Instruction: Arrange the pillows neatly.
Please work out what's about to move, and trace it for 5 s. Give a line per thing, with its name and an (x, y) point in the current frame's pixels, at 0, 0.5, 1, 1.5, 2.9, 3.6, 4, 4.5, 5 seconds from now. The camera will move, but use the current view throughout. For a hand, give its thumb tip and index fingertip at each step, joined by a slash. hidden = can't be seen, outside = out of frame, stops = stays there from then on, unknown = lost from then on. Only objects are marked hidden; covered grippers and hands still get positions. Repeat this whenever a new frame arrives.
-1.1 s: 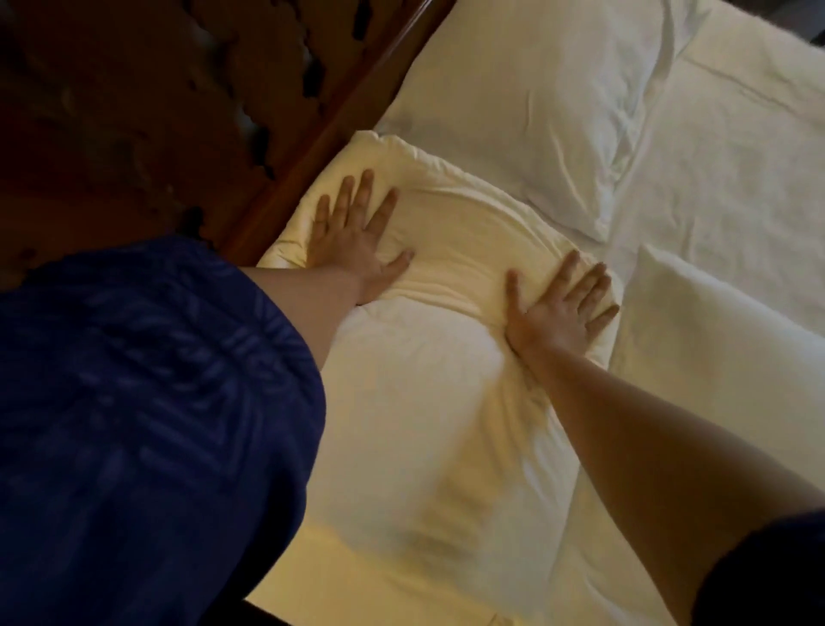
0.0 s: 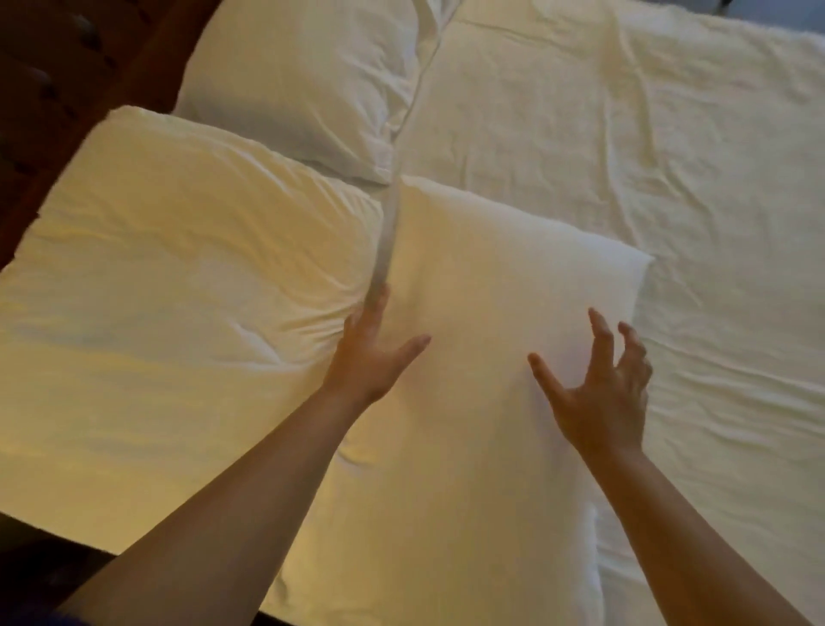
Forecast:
smooth white pillow: (474, 400) (508, 419) (465, 321) outside (171, 304) (175, 296) (131, 291) (121, 286) (121, 286)
left hand: (429, 337)/(385, 283) (460, 348)/(416, 314) (400, 208)/(338, 157) outside (75, 190)/(40, 168) (23, 192)/(13, 217) outside (88, 350)/(10, 294) outside
right hand: (534, 360)/(594, 315) (570, 390)/(623, 365) (566, 268)/(640, 236) (40, 7)/outside (111, 117)/(146, 88) (146, 113)/(211, 78) (124, 240)/(99, 178) (82, 322)/(34, 269) (108, 135)/(114, 79)

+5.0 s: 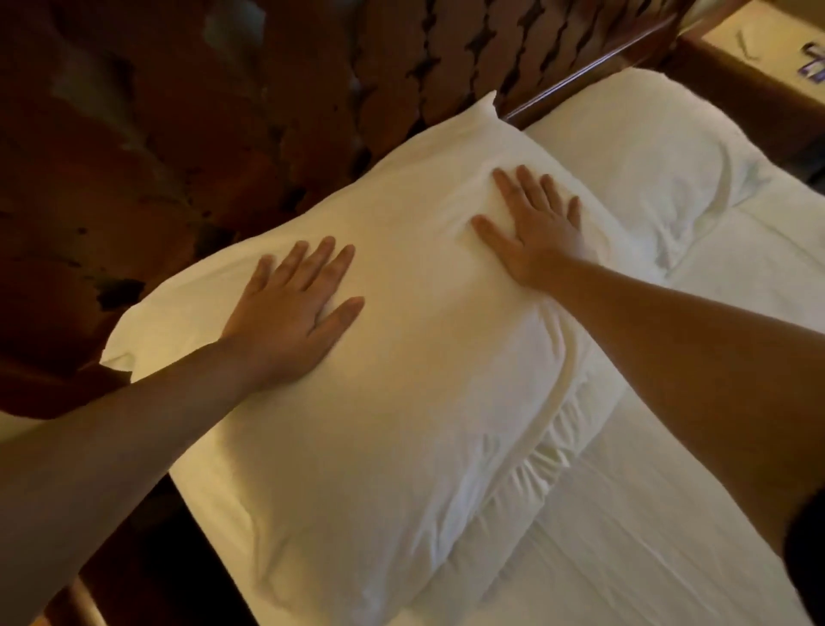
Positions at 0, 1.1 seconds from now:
left hand: (354, 296)/(346, 239) (416, 379)/(376, 297)
right hand: (479, 217)/(500, 170) (533, 418)/(534, 354)

